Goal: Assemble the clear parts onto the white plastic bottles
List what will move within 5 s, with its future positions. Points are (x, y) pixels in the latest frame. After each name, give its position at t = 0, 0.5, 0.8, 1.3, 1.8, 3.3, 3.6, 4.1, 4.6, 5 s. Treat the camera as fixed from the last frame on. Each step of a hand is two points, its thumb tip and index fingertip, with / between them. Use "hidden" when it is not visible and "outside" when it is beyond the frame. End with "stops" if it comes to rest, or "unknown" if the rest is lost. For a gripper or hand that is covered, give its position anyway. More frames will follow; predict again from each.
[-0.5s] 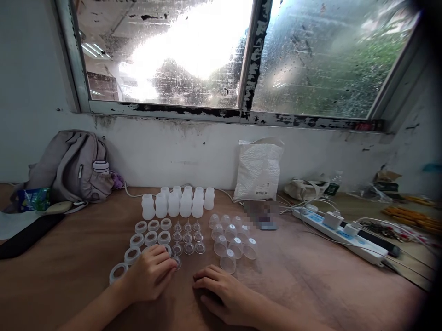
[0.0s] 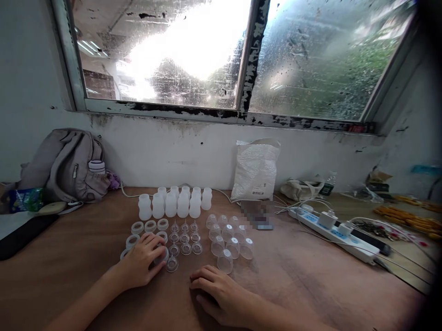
translucent screw ring: (161, 255) (167, 263) (172, 266) (175, 272) (174, 276) (184, 266) (184, 267) (183, 271) (183, 272) (182, 275)
clear silicone nipple: (172, 263) (174, 266) (174, 269) (176, 272) (175, 274) (184, 265) (184, 268) (183, 272) (183, 273) (182, 276)
left hand: (163, 258)/(161, 260) (170, 274)/(172, 250) (176, 282)/(178, 258) (182, 287)/(181, 264) (177, 269)/(179, 268) (182, 265)/(182, 265) (183, 267)/(182, 268) (178, 272)/(177, 273) (183, 266)/(181, 269) (183, 268)/(180, 272)
right hand: (202, 297)/(189, 290) (175, 269)/(173, 259) (177, 279)/(178, 267) (191, 274)/(182, 261) (186, 280)/(180, 270) (187, 266)/(185, 258) (188, 269)/(185, 262) (192, 273)/(184, 269) (185, 267)/(184, 269) (185, 269)/(184, 272)

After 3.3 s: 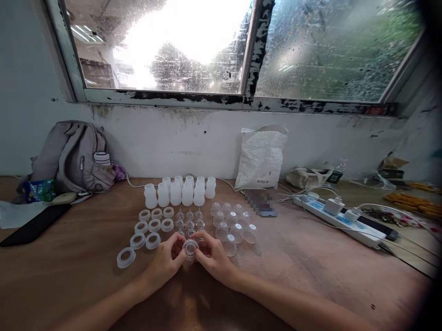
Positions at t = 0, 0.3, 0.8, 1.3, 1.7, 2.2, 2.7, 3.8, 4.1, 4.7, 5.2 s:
translucent screw ring: (190, 248) (190, 250) (189, 253) (189, 254) (189, 257) (188, 253) (189, 256) (186, 258) (184, 252) (189, 248) (190, 248)
clear silicone nipple: (190, 248) (190, 251) (189, 254) (189, 255) (189, 258) (188, 253) (189, 253) (186, 251) (185, 245) (193, 245) (195, 247)
left hand: (188, 248)/(188, 248) (189, 250)/(188, 251) (185, 254)/(184, 255) (189, 249)/(187, 252) (189, 251)/(187, 254) (187, 252)/(186, 251) (184, 258)/(187, 254) (182, 262)/(183, 258) (180, 251)/(179, 251) (173, 253)/(188, 241) (155, 186)/(147, 181)
right hand: (193, 249)/(190, 242) (194, 251)/(191, 245) (198, 255)/(190, 251) (191, 250)/(190, 252) (191, 251)/(190, 254) (193, 254)/(190, 250) (196, 261)/(191, 253) (195, 265)/(190, 258) (192, 252)/(195, 245) (190, 255)/(195, 245) (192, 258)/(191, 241)

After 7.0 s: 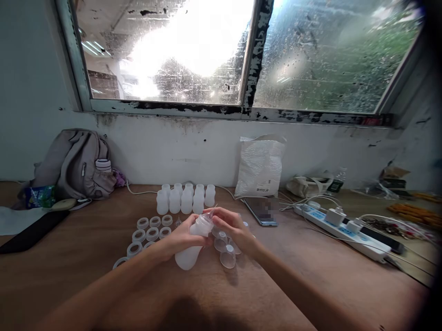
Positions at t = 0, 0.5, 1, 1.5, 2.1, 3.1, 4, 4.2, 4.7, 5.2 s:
translucent screw ring: (204, 223) (207, 233) (207, 238) (205, 240) (207, 242) (214, 239) (206, 242) (182, 232) (206, 249) (206, 249)
clear silicone nipple: (208, 218) (212, 229) (213, 234) (211, 237) (213, 239) hidden (207, 238) (181, 225) (212, 243) (213, 247)
white plastic bottle: (191, 248) (189, 253) (186, 258) (183, 255) (186, 258) (206, 273) (202, 260) (186, 258) (189, 265) (185, 260)
clear dome cap: (228, 257) (228, 257) (228, 257) (228, 257) (228, 257) (228, 257) (228, 257) (228, 257) (224, 234) (221, 248)
left hand: (212, 241)/(209, 224) (214, 253)/(215, 242) (212, 258)/(210, 245) (208, 261)/(205, 243) (210, 260)/(208, 243) (215, 279)/(220, 279) (215, 267)/(212, 247) (192, 255)/(195, 245) (199, 274)/(198, 264) (192, 260)/(189, 251)
right hand: (213, 219)/(204, 212) (214, 225)/(215, 229) (212, 233)/(214, 236) (211, 235)/(218, 241) (210, 234)/(220, 242) (209, 247)/(200, 245) (209, 250)/(203, 228) (226, 250)/(222, 240) (229, 238)/(225, 228) (225, 250)/(221, 239)

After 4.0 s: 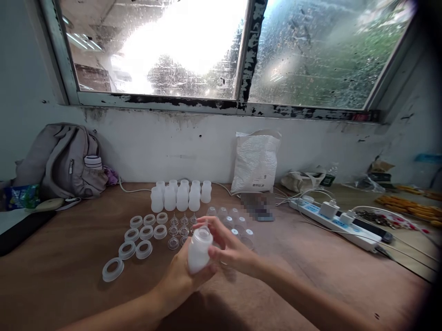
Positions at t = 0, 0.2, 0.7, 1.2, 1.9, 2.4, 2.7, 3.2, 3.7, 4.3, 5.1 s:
translucent screw ring: (202, 238) (177, 229) (202, 246) (202, 246) (206, 260) (207, 267) (207, 266) (209, 269) (211, 275) (213, 279) (222, 304)
clear silicone nipple: (204, 234) (176, 221) (209, 240) (210, 243) (214, 259) (214, 266) (216, 266) (217, 269) (219, 276) (220, 279) (233, 306)
white plastic bottle: (198, 257) (181, 256) (185, 263) (180, 258) (181, 266) (183, 270) (183, 270) (183, 272) (185, 277) (186, 280) (194, 302)
clear dome cap: (225, 253) (225, 253) (221, 229) (218, 244) (215, 259) (217, 266) (218, 266) (219, 268) (221, 276) (223, 279) (236, 305)
left hand: (212, 264)/(209, 243) (187, 253)/(191, 243) (195, 273)/(194, 262) (188, 258)/(185, 249) (189, 265)/(182, 255) (190, 271)/(182, 261) (190, 270)/(181, 261) (190, 270)/(181, 263) (192, 276)/(182, 266) (193, 278)/(183, 270) (196, 278)/(187, 286)
right hand: (206, 247)/(199, 224) (223, 246)/(220, 236) (227, 233)/(223, 223) (222, 246)/(218, 235) (216, 254)/(217, 261) (216, 256)/(219, 269) (216, 258)/(215, 266) (217, 256)/(218, 268) (216, 254)/(205, 262) (215, 261)/(202, 269) (221, 257)/(220, 284)

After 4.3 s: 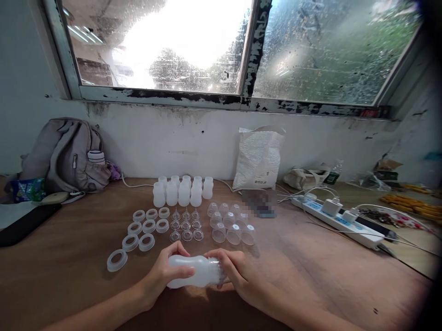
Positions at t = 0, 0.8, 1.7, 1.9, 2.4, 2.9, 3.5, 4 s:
translucent screw ring: (214, 271) (224, 295) (216, 284) (215, 281) (191, 206) (115, 166) (141, 186) (142, 185)
clear silicone nipple: (222, 271) (235, 297) (225, 284) (224, 281) (198, 203) (109, 161) (140, 180) (141, 179)
white plastic bottle: (188, 271) (196, 292) (190, 285) (190, 283) (170, 216) (128, 178) (143, 198) (143, 196)
clear dome cap: (224, 271) (238, 297) (227, 284) (226, 282) (200, 202) (110, 161) (140, 180) (141, 179)
left hand: (195, 270)/(185, 262) (198, 270)/(188, 278) (185, 261)/(180, 279) (186, 258)/(182, 275) (178, 219)/(185, 211) (134, 177)/(135, 175) (150, 201)/(147, 191) (146, 190)/(138, 176)
right hand: (217, 255)/(203, 262) (222, 251)/(221, 276) (212, 254)/(212, 271) (215, 253)/(214, 272) (201, 165)/(198, 177) (212, 161)/(208, 171) (204, 166)/(201, 176) (206, 165)/(203, 175)

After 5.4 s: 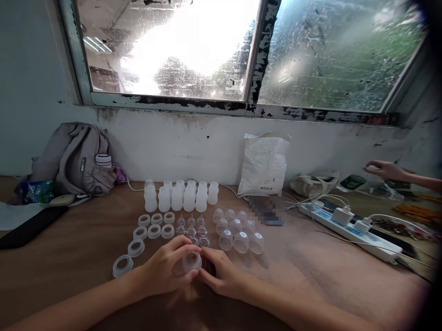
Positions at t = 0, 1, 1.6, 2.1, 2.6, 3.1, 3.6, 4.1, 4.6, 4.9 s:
clear silicone nipple: hidden (192, 268) (193, 257) (193, 259) (196, 261) (197, 262) (195, 263) (196, 264) (194, 262) (195, 258)
left hand: (192, 272)/(203, 252) (192, 285)/(197, 255) (189, 257)/(191, 253) (192, 257)/(192, 253) (195, 260)/(196, 258) (196, 261)/(197, 261) (194, 260)/(196, 262) (196, 261)/(196, 264) (193, 261)/(193, 260) (193, 268)/(193, 261)
right hand: (199, 268)/(196, 263) (195, 268)/(195, 269) (199, 245)/(198, 248) (196, 258)/(194, 253) (199, 258)/(198, 257) (202, 259)/(200, 259) (198, 257)/(198, 260) (200, 259)/(201, 261) (199, 264)/(197, 259) (202, 271)/(199, 261)

